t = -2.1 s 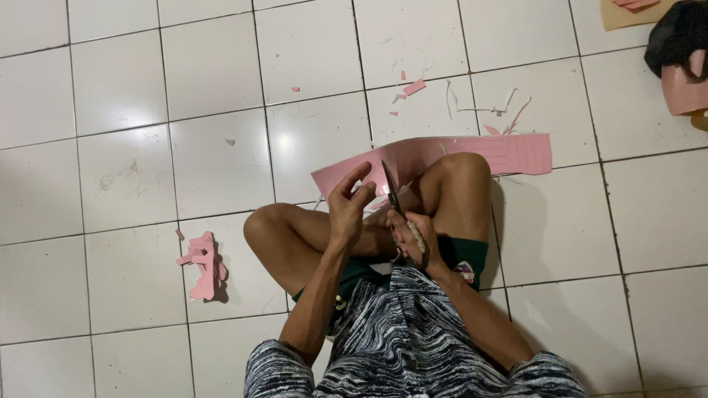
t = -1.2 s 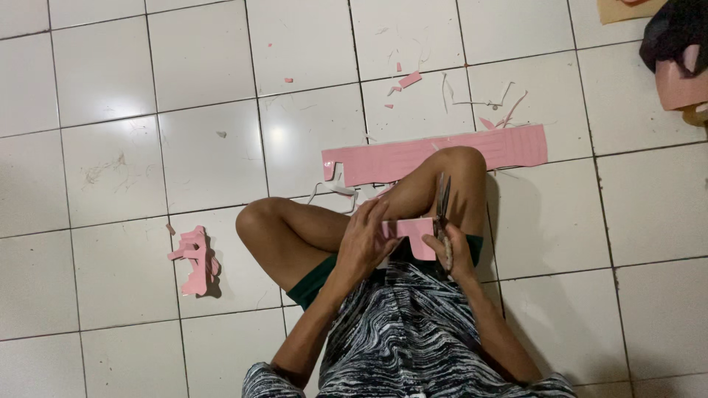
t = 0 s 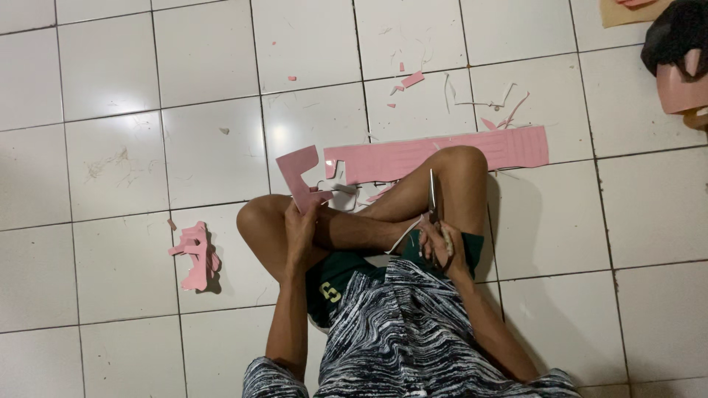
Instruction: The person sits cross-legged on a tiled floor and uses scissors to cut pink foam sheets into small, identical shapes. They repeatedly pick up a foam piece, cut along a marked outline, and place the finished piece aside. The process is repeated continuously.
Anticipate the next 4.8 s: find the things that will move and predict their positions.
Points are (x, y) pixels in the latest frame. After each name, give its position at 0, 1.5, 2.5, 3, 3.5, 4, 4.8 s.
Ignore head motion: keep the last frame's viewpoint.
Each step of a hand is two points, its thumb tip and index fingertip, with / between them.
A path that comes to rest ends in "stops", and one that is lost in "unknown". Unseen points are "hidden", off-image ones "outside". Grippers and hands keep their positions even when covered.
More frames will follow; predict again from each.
metal scissors with wrapped handle: (436, 218) (424, 210) (395, 194) stops
small notched pink foam piece: (299, 179) (317, 154) (322, 146) (326, 153) (328, 142) (325, 142) (316, 148)
left hand: (317, 199)/(316, 192) (305, 151)/(305, 151) (324, 160)/(316, 147) (325, 167)/(324, 161) (328, 158)/(336, 152) (329, 157)/(336, 155) (335, 169)/(334, 157)
right hand: (423, 221)/(422, 235) (410, 215)/(411, 218) (385, 199)/(388, 211) stops

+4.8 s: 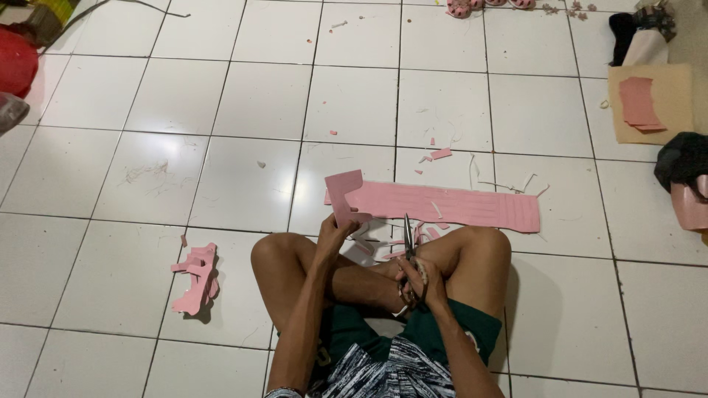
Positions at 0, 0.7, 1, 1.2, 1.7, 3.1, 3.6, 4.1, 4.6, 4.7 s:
small notched pink foam piece: (342, 196) (340, 196) (341, 199) (341, 200) (335, 201) (400, 187) (408, 190) (410, 197) (427, 212) (427, 212)
left hand: (356, 218)/(357, 207) (355, 217)/(355, 207) (356, 218)/(356, 209) (358, 220)/(357, 212) (356, 220)/(354, 212) (372, 221)/(368, 187) (378, 225)/(375, 190) (373, 214)/(377, 196) (385, 236)/(390, 223) (385, 237)/(390, 226)
right hand: (400, 259)/(401, 275) (401, 258)/(401, 274) (400, 259)/(400, 276) (400, 258)/(399, 271) (400, 265)/(401, 271) (398, 276)/(393, 264) (399, 276)/(394, 268) (397, 274)/(401, 276) (407, 273)/(393, 271) (408, 273)/(394, 274)

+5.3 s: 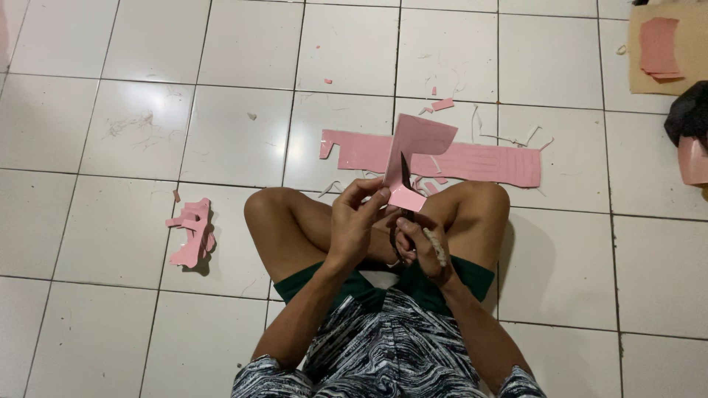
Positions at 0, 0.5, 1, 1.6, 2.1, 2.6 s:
metal scissors with wrapped handle: (408, 210) (402, 212) (407, 194) (413, 201) stops
small notched pink foam piece: (408, 151) (394, 158) (400, 166) (408, 191) (408, 200) (410, 208)
left hand: (385, 193)/(385, 187) (382, 179)/(382, 152) (394, 187)/(390, 158) (395, 191)/(392, 167) (389, 173)/(390, 148) (389, 184)/(392, 164)
right hand: (402, 220)/(394, 228) (399, 227)/(392, 233) (402, 220)/(399, 234) (407, 225)/(404, 230) (416, 230)/(398, 224) (417, 229)/(402, 230)

